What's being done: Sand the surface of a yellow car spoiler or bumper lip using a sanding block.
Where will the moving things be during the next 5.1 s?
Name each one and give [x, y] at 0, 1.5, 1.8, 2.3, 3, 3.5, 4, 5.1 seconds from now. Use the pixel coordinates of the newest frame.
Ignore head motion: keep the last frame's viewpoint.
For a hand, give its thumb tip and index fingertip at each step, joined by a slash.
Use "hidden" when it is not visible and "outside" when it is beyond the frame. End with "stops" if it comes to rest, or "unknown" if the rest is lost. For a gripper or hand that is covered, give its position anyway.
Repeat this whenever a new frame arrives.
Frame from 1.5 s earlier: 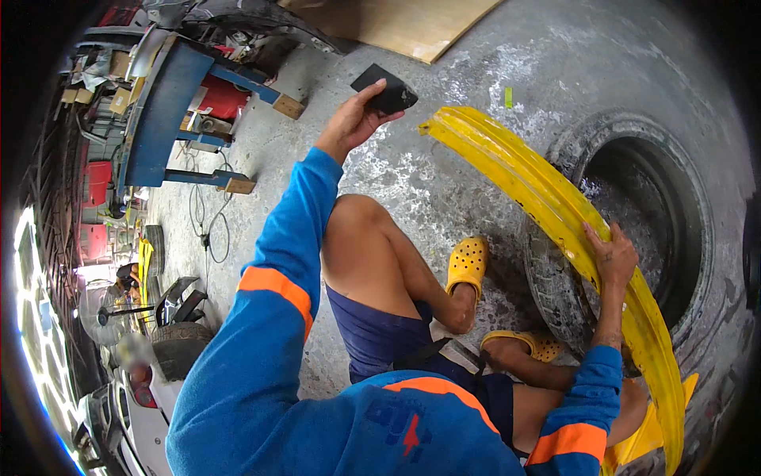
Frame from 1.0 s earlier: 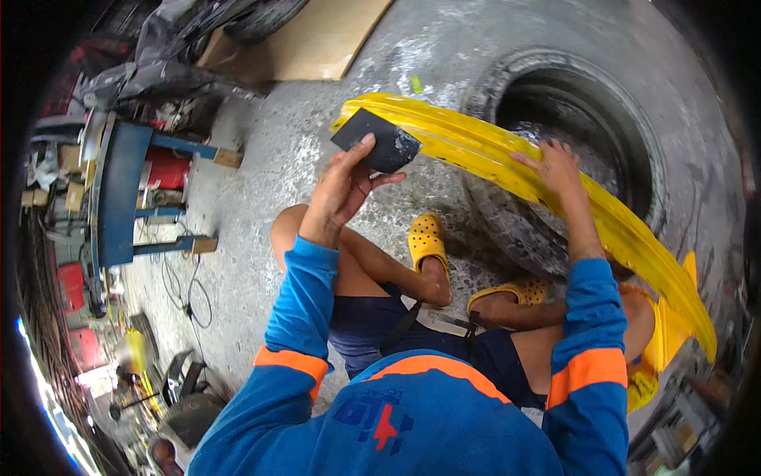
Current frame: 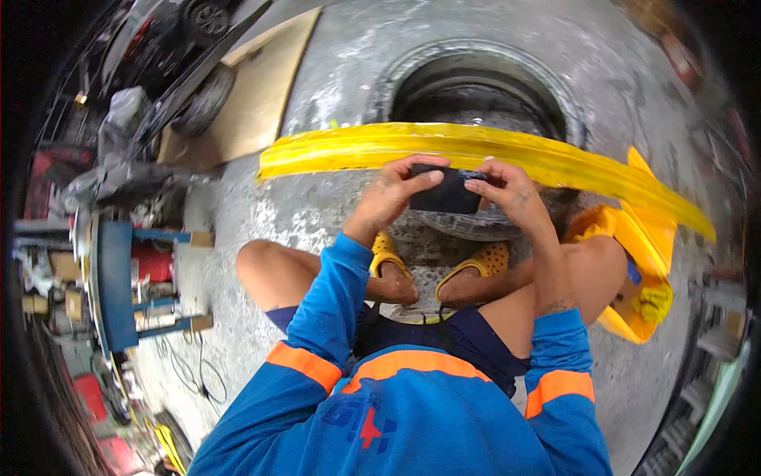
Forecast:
black sandpaper pad: [446, 190] [394, 189] [391, 199] [390, 200] [397, 192] [392, 197] [414, 183] [391, 213]
left hand: [433, 170]/[444, 158] [405, 201]/[388, 172] [409, 209]/[385, 191] [406, 202]/[388, 201] [406, 185]/[392, 191] [388, 181]/[397, 180] [408, 181]/[401, 146] [386, 200]/[396, 198]
right hand: [468, 185]/[469, 180] [419, 191]/[409, 187] [415, 198]/[408, 194] [413, 190]/[405, 190] [412, 201]/[412, 197] [403, 205]/[404, 197] [424, 174]/[425, 175] [639, 236]/[635, 239]

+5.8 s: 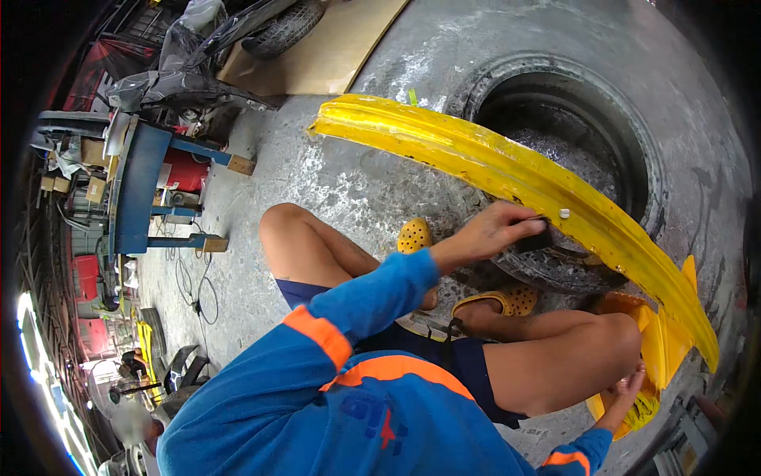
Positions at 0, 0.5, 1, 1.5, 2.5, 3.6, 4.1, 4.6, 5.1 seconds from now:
black sandpaper pad: [535, 231] [508, 155] [387, 137] [422, 144] [432, 147] [395, 137] [439, 146] [360, 129] hidden
long yellow car spoiler: [565, 200] [565, 200] [546, 193] [538, 196] [533, 192] stops
left hand: [539, 227]/[537, 228] [499, 134]/[507, 140] [384, 143]/[394, 135] [403, 158]/[420, 146] [413, 148]/[426, 143] [407, 151]/[419, 139] [417, 152]/[430, 146] [370, 139]/[381, 130] [392, 160]/[408, 150]
right hand: [640, 357]/[636, 351] [562, 151]/[553, 159] [508, 171]/[540, 176] stops

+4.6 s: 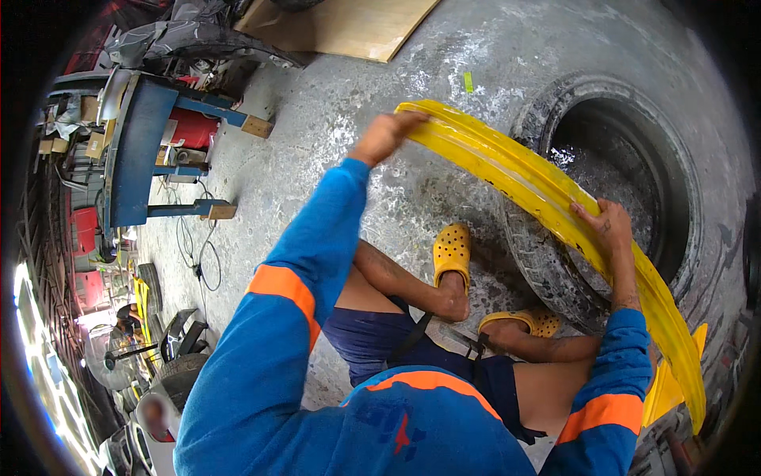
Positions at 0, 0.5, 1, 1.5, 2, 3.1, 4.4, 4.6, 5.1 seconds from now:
black sandpaper pad: [416, 117] hidden hidden hidden hidden hidden [465, 150] [537, 199] [515, 167]
left hand: [428, 131]/[441, 122] [452, 163]/[473, 156] [436, 146]/[453, 141] [447, 162]/[467, 153] [428, 149]/[448, 138] [453, 168]/[477, 157] [475, 165]/[495, 160] [504, 196]/[528, 191] [499, 179]/[523, 176]

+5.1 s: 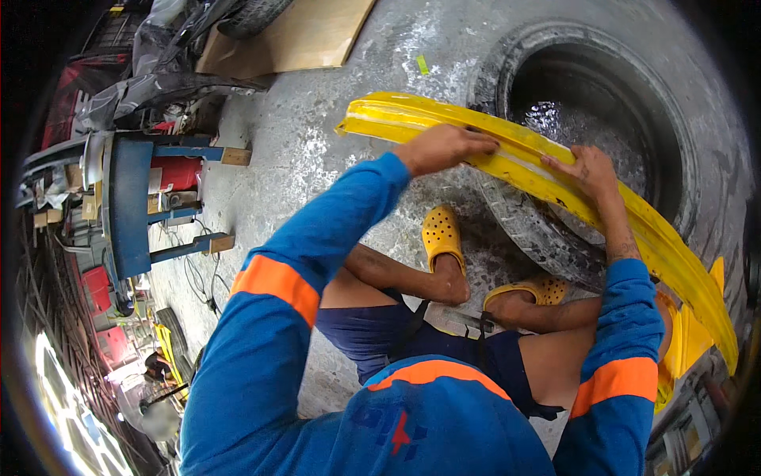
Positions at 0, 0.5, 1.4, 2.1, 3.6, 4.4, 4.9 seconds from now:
black sandpaper pad: [478, 136] [407, 115] [313, 129] [323, 125] [379, 128] [344, 126] [378, 129]
long yellow car spoiler: [556, 176] [557, 173] [535, 160] stops
left hand: [465, 151]/[489, 143] [402, 128]/[416, 116] [345, 128]/[346, 117] [351, 133]/[354, 132] [375, 131]/[379, 129] stops
right hand: [546, 160]/[573, 165] [545, 160]/[573, 164] [515, 147]/[548, 146] stops

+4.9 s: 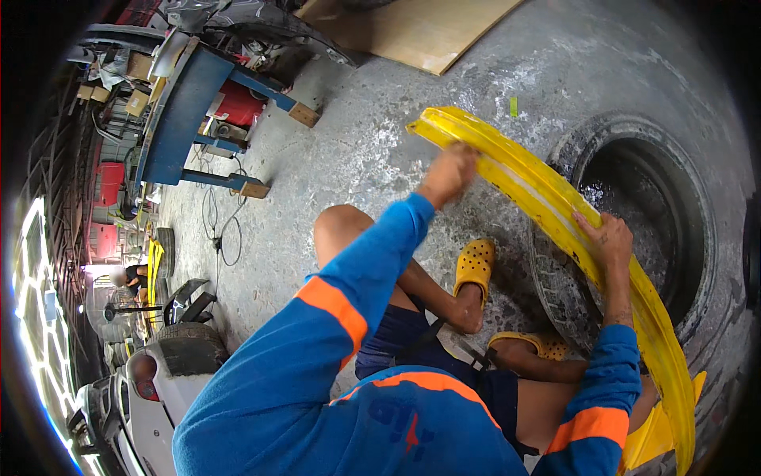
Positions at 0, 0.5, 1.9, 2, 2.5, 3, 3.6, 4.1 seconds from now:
black sandpaper pad: [463, 148] [433, 128] [425, 135] [426, 135] [425, 136] [424, 138] [426, 136] [483, 179]
long yellow car spoiler: [584, 234] [585, 235] [626, 264] [628, 263] [625, 262] [618, 261] stops
left hand: [458, 147]/[462, 146] [456, 143]/[459, 143] [437, 141]/[436, 142] [438, 142]/[436, 142] [436, 142]/[436, 140] [429, 142]/[430, 138] [439, 143]/[439, 145] [504, 198]/[507, 186]
right hand: [578, 214]/[601, 227] [579, 215]/[602, 227] [595, 428]/[593, 408] [592, 424]/[589, 405] [591, 418]/[588, 399] [623, 438]/[622, 411] [619, 278]/[625, 277] [629, 265]/[635, 263]

